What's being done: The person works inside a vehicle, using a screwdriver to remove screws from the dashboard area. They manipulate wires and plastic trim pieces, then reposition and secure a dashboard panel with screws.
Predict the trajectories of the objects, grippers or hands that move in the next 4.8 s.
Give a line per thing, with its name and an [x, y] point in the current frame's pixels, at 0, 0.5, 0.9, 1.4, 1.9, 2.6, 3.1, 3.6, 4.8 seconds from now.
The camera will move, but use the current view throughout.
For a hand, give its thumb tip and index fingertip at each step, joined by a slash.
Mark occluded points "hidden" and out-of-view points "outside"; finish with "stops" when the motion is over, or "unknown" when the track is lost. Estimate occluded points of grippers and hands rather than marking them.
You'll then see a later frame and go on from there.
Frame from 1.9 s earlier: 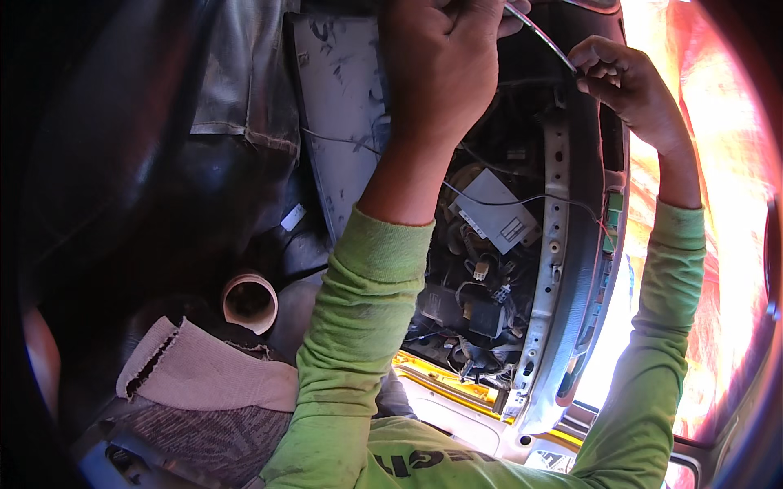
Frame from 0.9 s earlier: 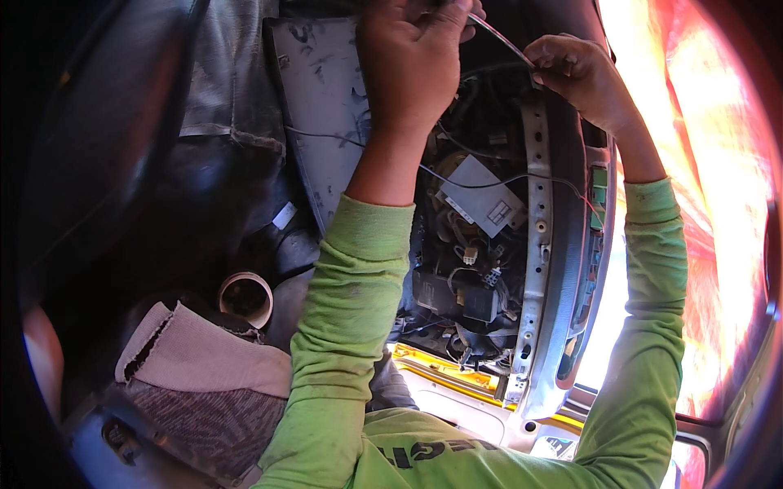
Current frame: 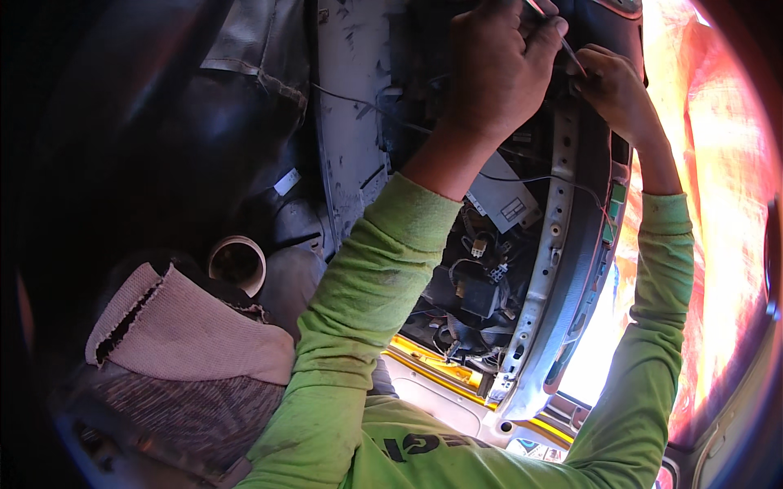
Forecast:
long blue-handled screwdriver: [538, 12] [525, 8] outside outside outside outside [499, 4] [507, 18] [557, 26]
left hand: [560, 23]/[549, 16] [526, 3]/outside [525, 3]/outside [528, 4]/outside [525, 4]/outside [522, 4]/outside [529, 30]/[521, 23] [538, 33]/[528, 29] [563, 64]/[560, 47]
right hand: [580, 74]/[575, 67] [581, 77]/[578, 70] [586, 79]/[580, 75] [582, 81]/[578, 78] [577, 80]/[583, 79] [582, 77]/[579, 73] [584, 81]/[582, 72] [583, 82]/[582, 72] outside

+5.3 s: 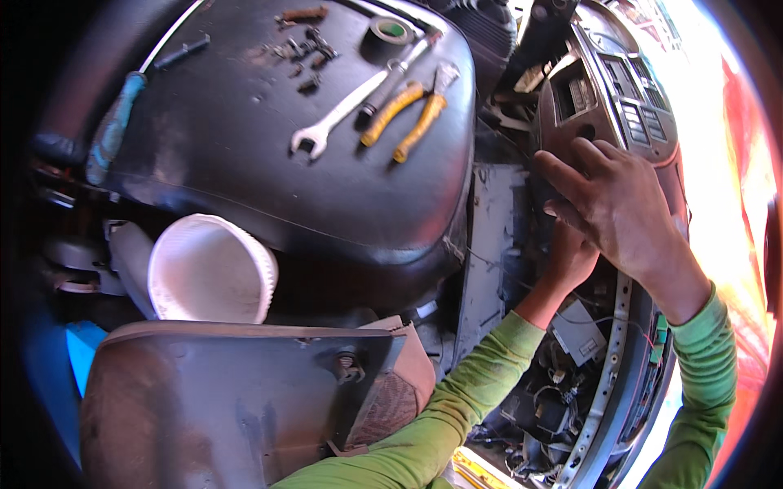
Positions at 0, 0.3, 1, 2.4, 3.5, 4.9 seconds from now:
long blue-handled screwdriver: [601, 209] [602, 204] [606, 191] [599, 182] [597, 200] [597, 200]
gray molded plastic trim panel: [232, 403] [232, 403] [232, 403] [232, 403] [232, 403] [194, 419]
left hand: [610, 215]/[602, 196] [614, 216]/[610, 208] [620, 214]/[619, 198] [623, 210]/[621, 204] [598, 195]/[580, 159] [596, 200]/[585, 166]
right hand: [570, 199]/[546, 146] [582, 196]/[558, 148] [591, 199]/[579, 167] [597, 203]/[574, 161] [451, 356]/[439, 247] [330, 380]/[322, 341]

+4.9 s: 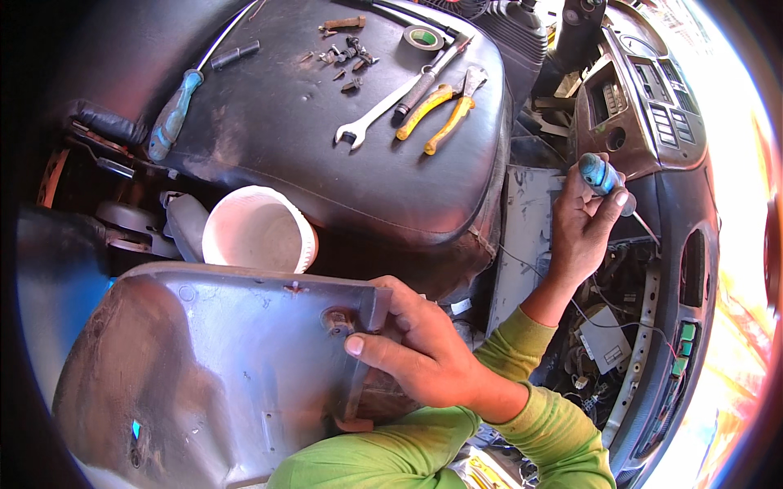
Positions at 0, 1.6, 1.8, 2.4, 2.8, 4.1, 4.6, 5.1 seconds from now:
long blue-handled screwdriver: [620, 198] [641, 254] [640, 255] [645, 243] [648, 231] hidden hidden [648, 251]
left hand: [619, 197]/[609, 164] [617, 177]/[611, 170] [620, 179]/[613, 169] [636, 191]/[642, 166] [650, 209]/[645, 204] [629, 202]/[634, 174] [578, 140]/[586, 133] [640, 188]/[642, 138]
right hand: [352, 342]/[350, 308] [281, 368]/[274, 293] [306, 370]/[305, 293] [618, 236]/[613, 195] [639, 198]/[626, 171] unknown

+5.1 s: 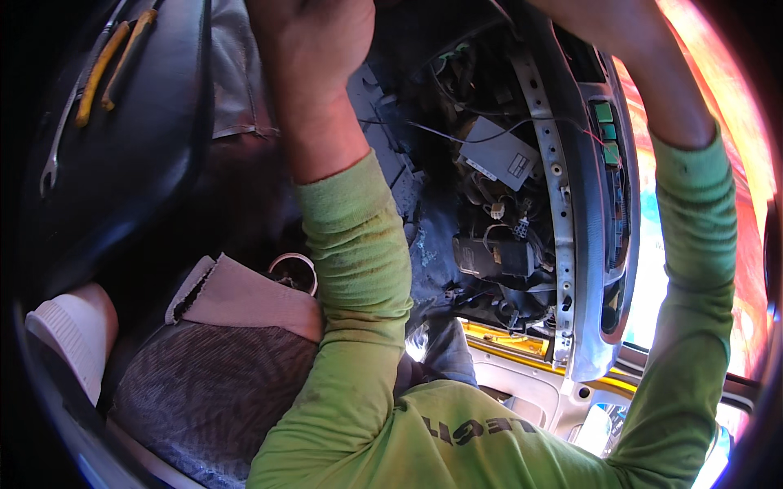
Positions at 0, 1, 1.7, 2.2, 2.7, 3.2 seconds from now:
long blue-handled screwdriver: [495, 7] outside outside outside outside outside

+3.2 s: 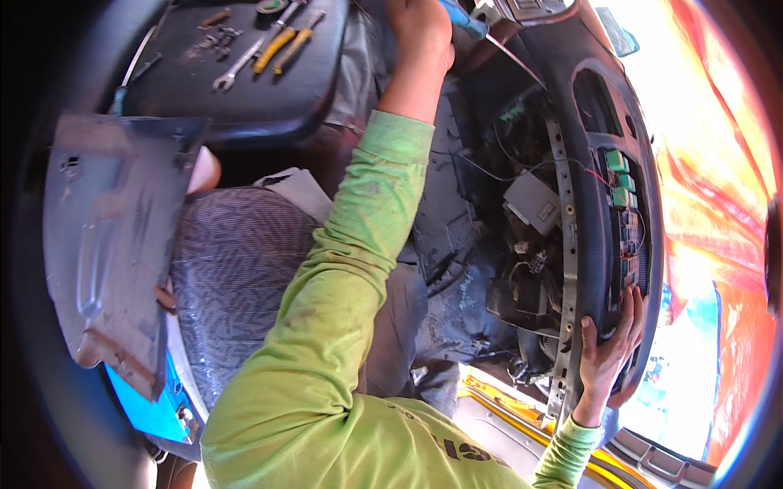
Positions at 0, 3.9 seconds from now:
left hand: outside [509, 45]/[511, 28]
right hand: [591, 317]/[633, 290] [383, 5]/[390, 9]

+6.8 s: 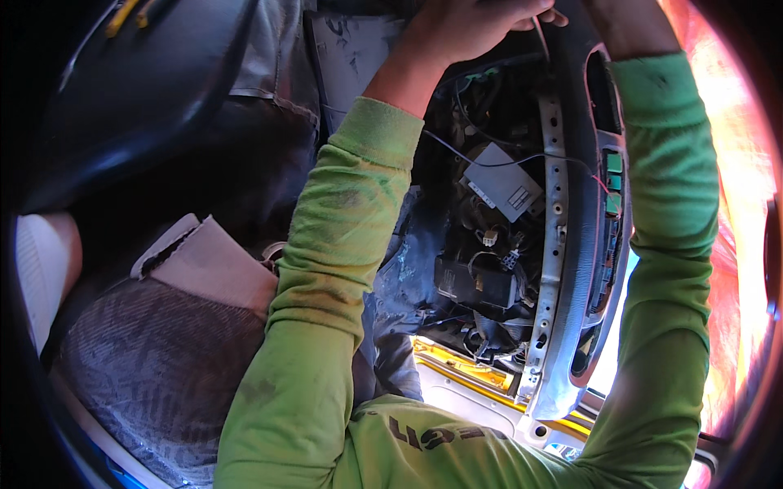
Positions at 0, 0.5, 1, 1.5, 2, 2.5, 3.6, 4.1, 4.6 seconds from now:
long blue-handled screwdriver: [536, 22] outside [622, 280] [474, 319] [445, 338] [451, 372] [456, 372] [559, 418] [557, 410]
left hand: [549, 0]/[550, 2] [593, 46]/[598, 8] [619, 271]/[627, 270] unknown
right hand: outside outside [613, 305]/[633, 275] [459, 356]/[463, 340] [441, 374]/[444, 365] [439, 390]/[442, 371] [457, 371]/[435, 372] [557, 402]/[550, 396] [558, 398]/[552, 392]

